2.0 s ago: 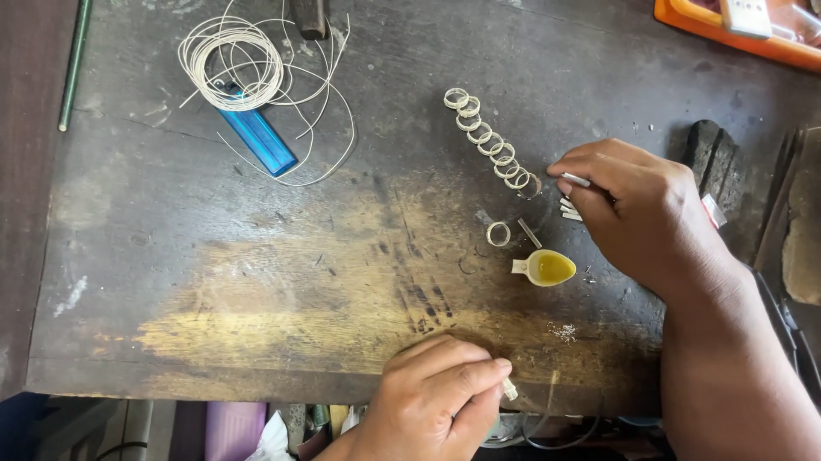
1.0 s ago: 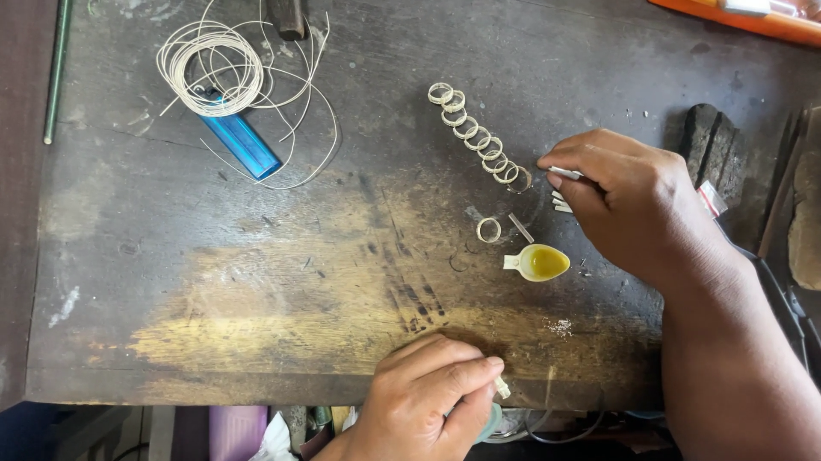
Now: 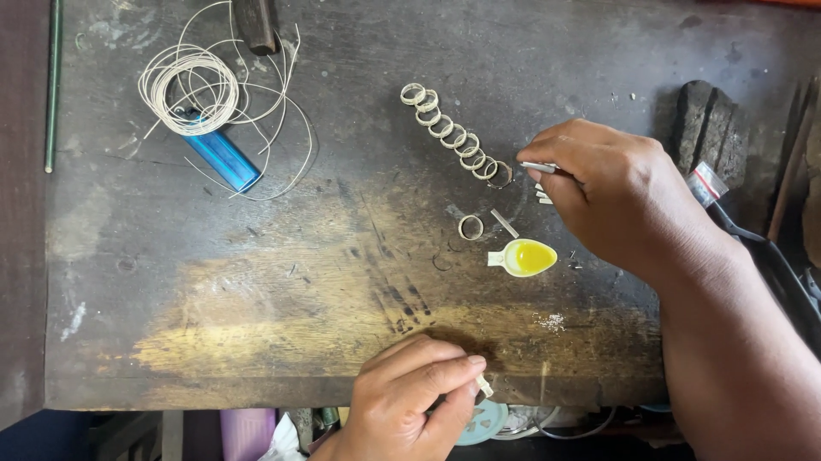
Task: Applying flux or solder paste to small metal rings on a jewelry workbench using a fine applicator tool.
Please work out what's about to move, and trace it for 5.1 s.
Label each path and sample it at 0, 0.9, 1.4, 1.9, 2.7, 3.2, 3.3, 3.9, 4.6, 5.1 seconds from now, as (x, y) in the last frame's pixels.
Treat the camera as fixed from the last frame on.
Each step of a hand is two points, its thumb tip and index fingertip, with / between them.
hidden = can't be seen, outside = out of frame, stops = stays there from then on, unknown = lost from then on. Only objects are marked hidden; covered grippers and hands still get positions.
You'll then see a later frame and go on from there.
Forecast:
small silver ring: (484, 385) (496, 386) (496, 384) (495, 386) (496, 386) (495, 388) (493, 388) (494, 390) (497, 307) (502, 316)
thin brown brush with silver end: (549, 169) (541, 162) (532, 164) (533, 163) (534, 164) (534, 163) (532, 163) (533, 162) (580, 133) (680, 308)
left hand: (479, 366)/(482, 365) (482, 371)/(496, 366) (482, 370)/(496, 367) (483, 371)/(496, 369) (483, 372)/(495, 369) (483, 373)/(495, 370) (481, 372)/(493, 369) (486, 377)/(494, 373) (490, 301)/(500, 294) (499, 313)/(509, 303)
right hand: (541, 167)/(521, 154) (538, 169)/(525, 156) (527, 174)/(521, 156) (540, 169)/(521, 156) (542, 169)/(520, 158) (541, 165)/(520, 158) (538, 167)/(518, 156) (535, 169)/(520, 158) (552, 130)/(604, 173) (678, 302)/(639, 293)

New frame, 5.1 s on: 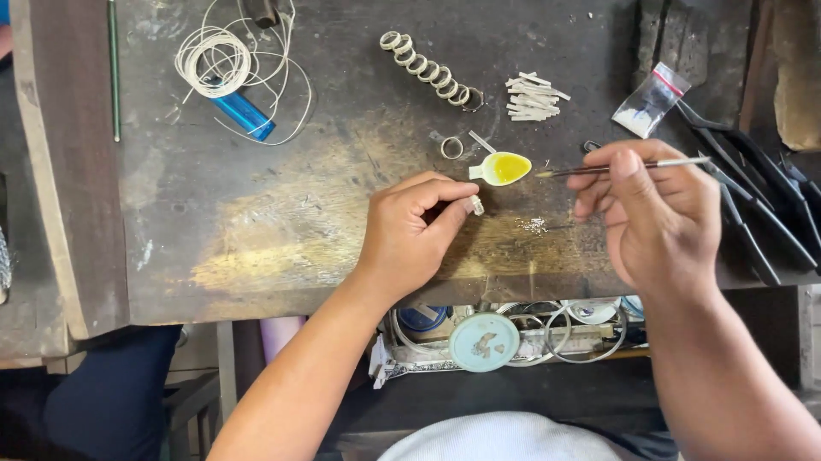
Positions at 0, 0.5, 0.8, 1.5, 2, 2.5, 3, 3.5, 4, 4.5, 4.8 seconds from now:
small silver ring: (476, 205) (483, 204) (484, 201) (483, 198) (486, 205) (490, 220) (489, 214) stops
thin brown brush with silver end: (621, 166) (594, 152) (587, 151) (597, 150) (598, 203) (589, 217) (574, 232) (566, 233) (565, 233) (615, 183) (587, 161)
left hand: (473, 202)/(480, 192) (479, 199)/(486, 188) (480, 198)/(485, 186) (479, 196)/(484, 184) (483, 200)/(485, 193) (476, 216)/(477, 223) (479, 215)/(472, 227) (476, 215)/(469, 227) (476, 214)/(470, 225) stops
right hand: (616, 159)/(589, 165) (572, 147)/(568, 151) (564, 148)/(565, 145) (578, 142)/(574, 148) (582, 201)/(575, 203) (563, 219)/(562, 209) (551, 225)/(557, 218) (540, 228)/(551, 220) (538, 227)/(548, 222) (591, 176)/(587, 172) (568, 156)/(564, 154)

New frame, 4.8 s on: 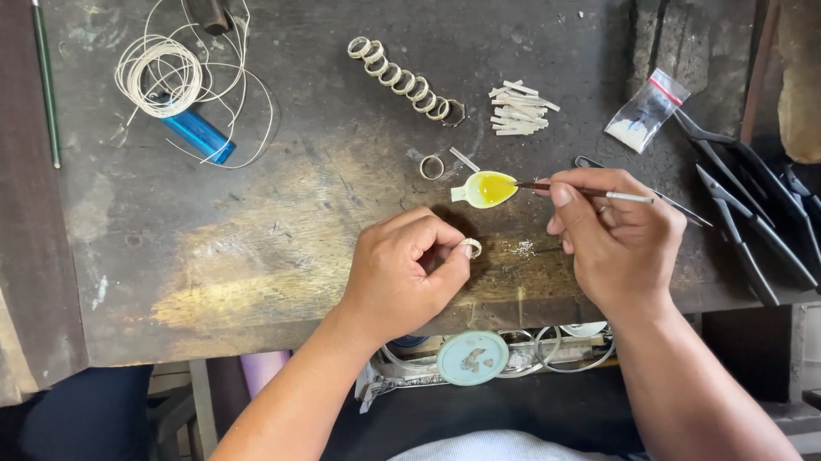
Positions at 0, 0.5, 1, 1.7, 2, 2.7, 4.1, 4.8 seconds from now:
thin brown brush with silver end: (580, 191) (581, 193) (582, 250) (559, 255) (562, 258) (560, 260) stops
right hand: (558, 185)/(555, 183) (560, 184)/(558, 179) (563, 246)/(557, 238) (539, 247)/(536, 243) (541, 249)/(538, 245) (535, 250)/(533, 246) (530, 256)/(528, 246) (533, 256)/(532, 250)

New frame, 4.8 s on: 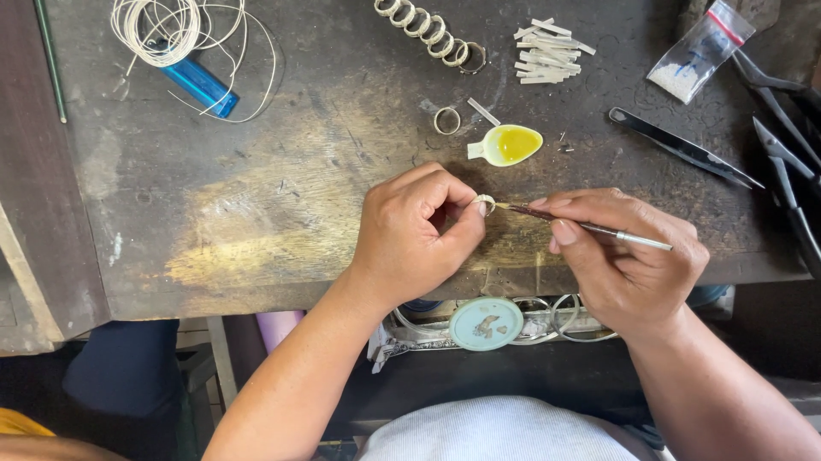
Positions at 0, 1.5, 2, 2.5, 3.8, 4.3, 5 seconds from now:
small silver ring: (485, 204) (510, 230) (514, 232) stops
thin brown brush with silver end: (582, 224) (646, 200) (623, 197) (620, 201) (610, 220) stops
left hand: (474, 201)/(464, 220) (501, 224)/(511, 215) (506, 225)/(510, 217) (507, 227)/(512, 218) stops
right hand: (555, 214)/(554, 207) (650, 197)/(634, 189) (618, 197)/(620, 190) (613, 198)/(615, 192) (610, 223)/(600, 215) (609, 221)/(601, 216) (623, 218)/(614, 218)

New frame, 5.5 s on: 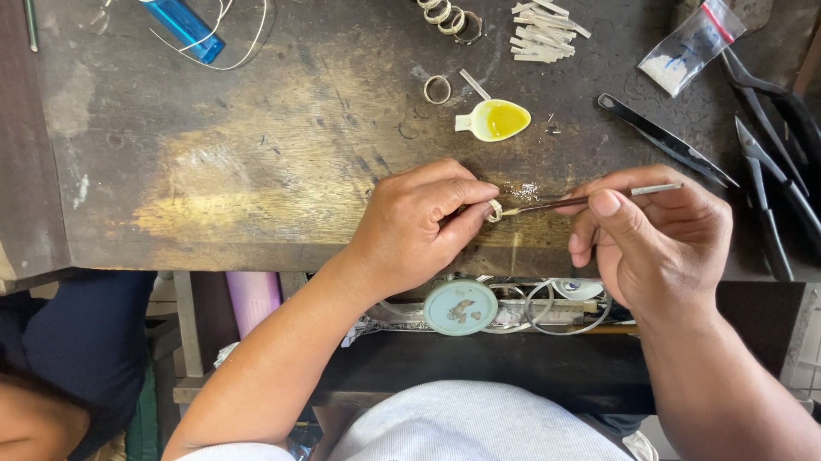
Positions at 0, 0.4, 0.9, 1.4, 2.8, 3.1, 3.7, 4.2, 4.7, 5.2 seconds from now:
thin brown brush with silver end: (590, 200) (591, 201) (602, 186) (597, 186) (590, 199) stops
right hand: (597, 200)/(590, 200) (595, 200)/(590, 203) (596, 183)/(602, 181) (587, 181)/(593, 182) (590, 201)/(583, 194) (593, 201)/(589, 191) (596, 197)/(591, 194) stops

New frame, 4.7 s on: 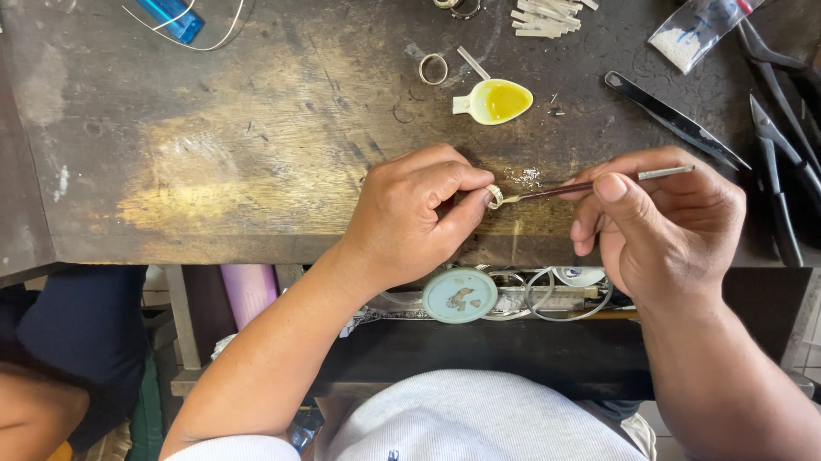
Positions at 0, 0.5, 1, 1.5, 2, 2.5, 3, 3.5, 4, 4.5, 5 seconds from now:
thin brown brush with silver end: (598, 184) (598, 186) (602, 183) (614, 170) (607, 169) (605, 185) (599, 183) (601, 184) (599, 186) (629, 178) (629, 164)
right hand: (603, 184)/(596, 186) (603, 185)/(595, 185) (608, 180)/(605, 184) (611, 167)/(614, 165) (604, 164)/(605, 165) (617, 176)/(614, 194) (607, 182)/(598, 185) (607, 182)/(600, 189) (607, 182)/(597, 185) (642, 174)/(629, 177) (633, 153)/(629, 158)

